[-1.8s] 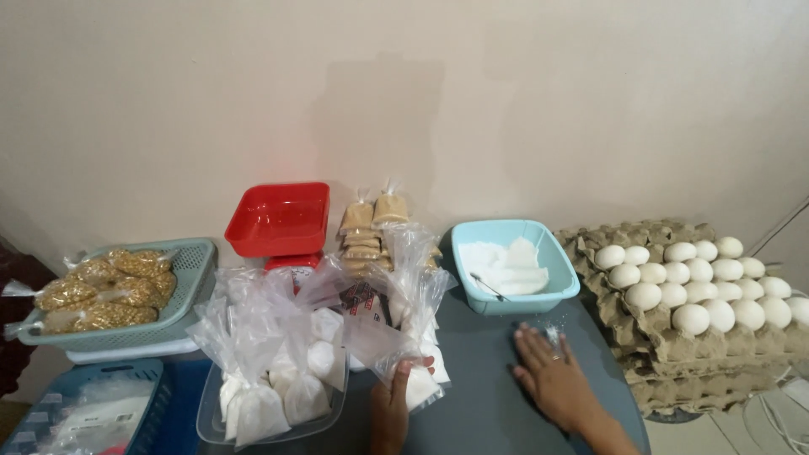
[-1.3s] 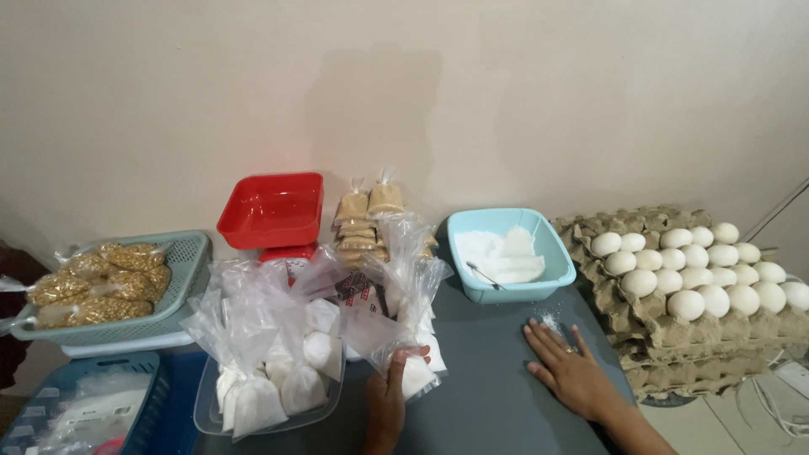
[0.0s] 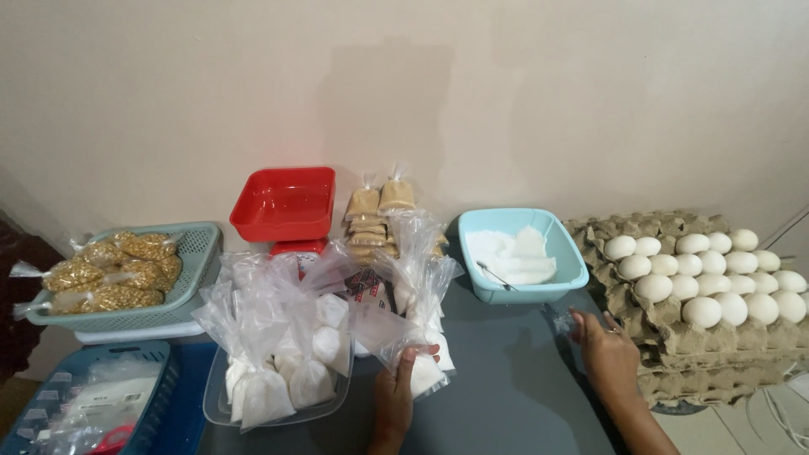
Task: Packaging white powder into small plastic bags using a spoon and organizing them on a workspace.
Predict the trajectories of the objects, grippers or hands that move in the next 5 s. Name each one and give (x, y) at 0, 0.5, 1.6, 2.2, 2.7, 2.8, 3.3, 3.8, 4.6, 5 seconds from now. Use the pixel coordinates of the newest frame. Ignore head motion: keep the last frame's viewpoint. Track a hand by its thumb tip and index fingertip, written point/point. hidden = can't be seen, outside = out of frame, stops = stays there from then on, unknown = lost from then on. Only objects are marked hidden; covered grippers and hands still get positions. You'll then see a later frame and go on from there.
small clear plastic bag of white powder: (413, 363) (414, 363) (449, 355) (459, 337) (465, 338) stops
left hand: (409, 351)/(435, 350) (409, 352)/(436, 351) (473, 365)/(470, 343) (475, 331)/(478, 319) (484, 346)/(482, 323) (482, 347)/(482, 324) (474, 345)/(475, 325) (479, 341)/(477, 326) (477, 334)/(477, 323) (484, 337)/(484, 325)
right hand: (577, 324)/(574, 307) (583, 327)/(582, 322) (459, 373)/(450, 372) (461, 354)/(456, 350) (459, 365)/(465, 362) (458, 366)/(464, 359) (463, 359)/(459, 355) (460, 363)/(459, 361) (465, 356)/(464, 363) (458, 370)/(469, 366)

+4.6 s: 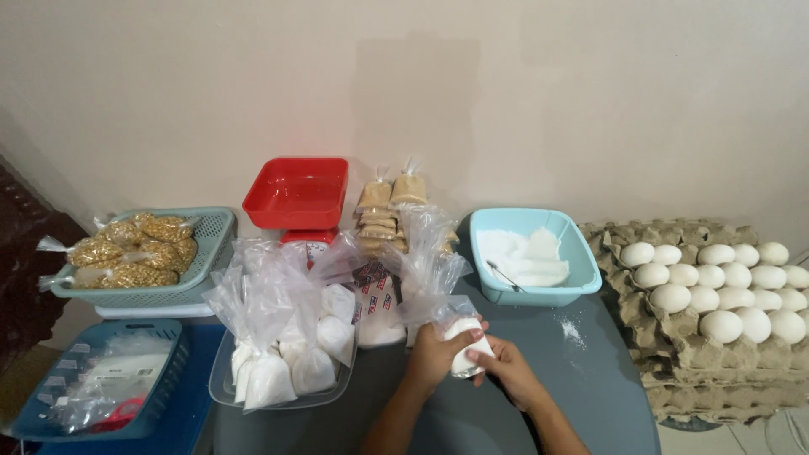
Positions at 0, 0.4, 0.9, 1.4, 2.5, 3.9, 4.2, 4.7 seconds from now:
small clear plastic bag of white powder: (465, 340) (471, 337) (469, 340) (469, 338) (475, 330) (479, 349) (479, 355) (494, 356)
left hand: (480, 332)/(481, 321) (487, 335)/(488, 324) (473, 307)/(486, 307) (473, 303)/(485, 308) (473, 310)/(488, 311) (464, 326)/(472, 328) (467, 326)/(476, 323) (504, 342)/(486, 333)
right hand: (468, 354)/(466, 360) (460, 367)/(471, 364) (460, 369)/(458, 353) (462, 368)/(458, 347) (491, 341)/(483, 314) (486, 369)/(488, 351) (486, 388)/(490, 346) (482, 382)/(502, 341)

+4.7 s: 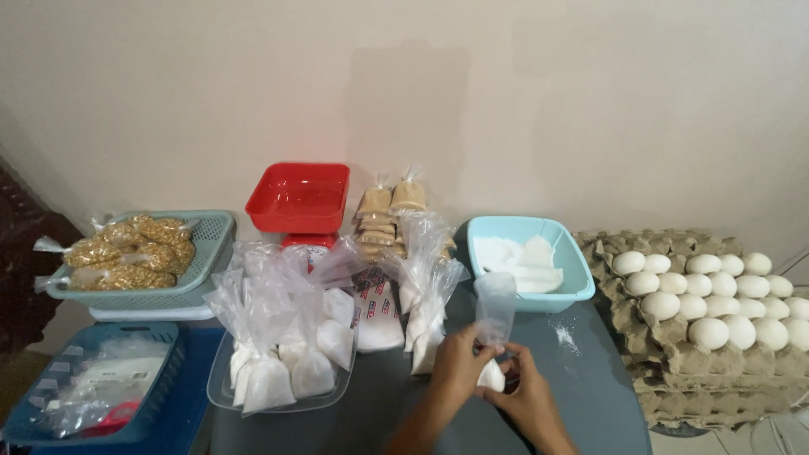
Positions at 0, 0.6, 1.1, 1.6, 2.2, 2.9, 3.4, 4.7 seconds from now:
small clear plastic bag of white powder: (490, 361) (494, 358) (490, 350) (503, 342) (489, 376) (482, 347) stops
left hand: (500, 347)/(483, 338) (502, 345)/(483, 336) (479, 333)/(491, 330) (503, 333)/(501, 329) (504, 370)/(496, 362) (483, 333)/(483, 335) (485, 336)/(476, 345) (482, 337)/(484, 333)
right hand: (479, 387)/(499, 347) (502, 327)/(496, 327) (506, 330)/(492, 324) (501, 362)/(498, 352) (505, 346)/(506, 342) (496, 336)/(495, 332) (494, 339)/(498, 327) (494, 334)/(505, 329)

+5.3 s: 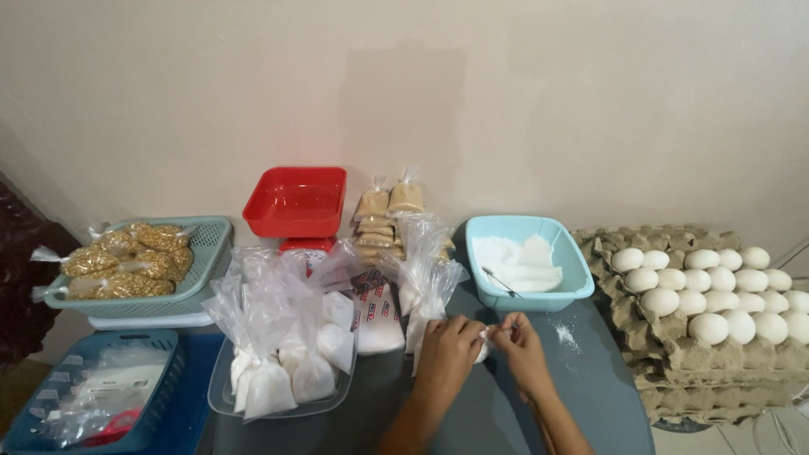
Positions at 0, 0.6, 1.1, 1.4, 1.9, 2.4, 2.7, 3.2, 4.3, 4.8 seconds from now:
small clear plastic bag of white powder: (482, 348) (479, 352) (477, 356) (476, 358) (480, 357) (479, 356) (481, 354) (481, 361) (476, 361) (473, 362)
left hand: (481, 339)/(480, 334) (476, 337)/(476, 338) (479, 344)/(479, 341) (481, 338)/(479, 339) (483, 342)/(483, 340) (479, 340)/(478, 332) (478, 335)/(481, 333) (479, 339)/(487, 333) (483, 320)/(486, 318) (481, 316)/(483, 314)
right hand: (494, 330)/(507, 332) (490, 334)/(491, 324) (488, 338)/(486, 337) (486, 337)/(487, 335) (492, 339)/(491, 342) (495, 339)/(493, 346) (496, 341)/(495, 347) (495, 341)/(494, 343) (483, 340)/(478, 346) (476, 339)/(472, 345)

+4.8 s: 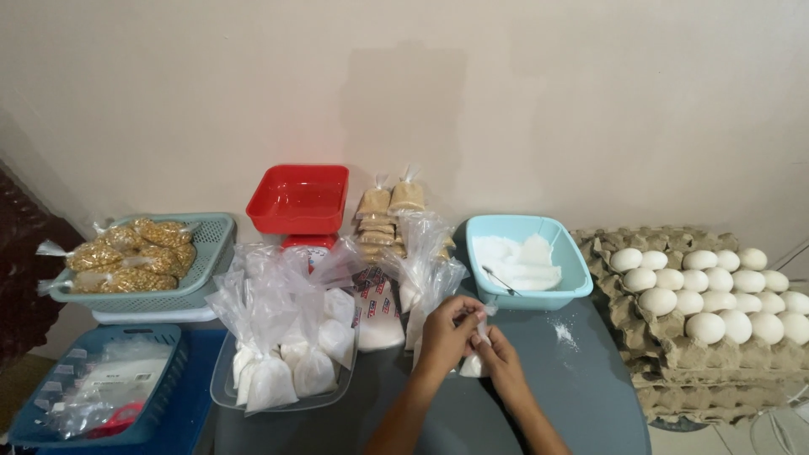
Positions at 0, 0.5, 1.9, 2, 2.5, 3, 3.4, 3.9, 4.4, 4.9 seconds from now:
small clear plastic bag of white powder: (473, 358) (474, 359) (473, 340) (474, 337) (467, 354) (465, 357) (468, 350) (476, 348) (476, 347) (468, 355)
left hand: (480, 313)/(483, 310) (477, 299)/(478, 296) (471, 273)/(471, 272) (467, 270)/(464, 264) (470, 345)/(472, 341) (465, 344)/(467, 339) (466, 345)/(460, 328) (481, 355)/(475, 339) (478, 352)/(471, 334) (460, 340)/(460, 353)
right hand: (475, 336)/(471, 342) (480, 335)/(461, 349) (463, 348)/(465, 328) (469, 346)/(470, 327) (463, 361)/(467, 338) (469, 350)/(466, 341) (473, 345)/(470, 331) (484, 336)/(474, 340) (483, 337)/(473, 339) (469, 346)/(461, 346)

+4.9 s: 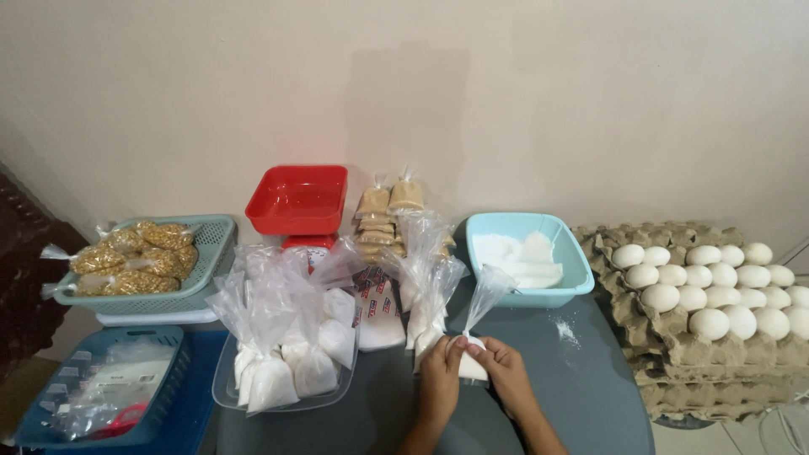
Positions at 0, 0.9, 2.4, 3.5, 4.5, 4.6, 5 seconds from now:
left hand: (462, 340)/(462, 353) (455, 338)/(456, 353) (460, 342)/(461, 338) (459, 344)/(461, 339) (465, 346)/(462, 349) (465, 346)/(464, 340) (470, 350)/(476, 341)
right hand: (471, 346)/(462, 346) (466, 351)/(460, 344) (460, 360)/(459, 350) (463, 364)/(464, 338) (465, 360)/(466, 335) (465, 360)/(467, 334) (474, 352)/(478, 322)

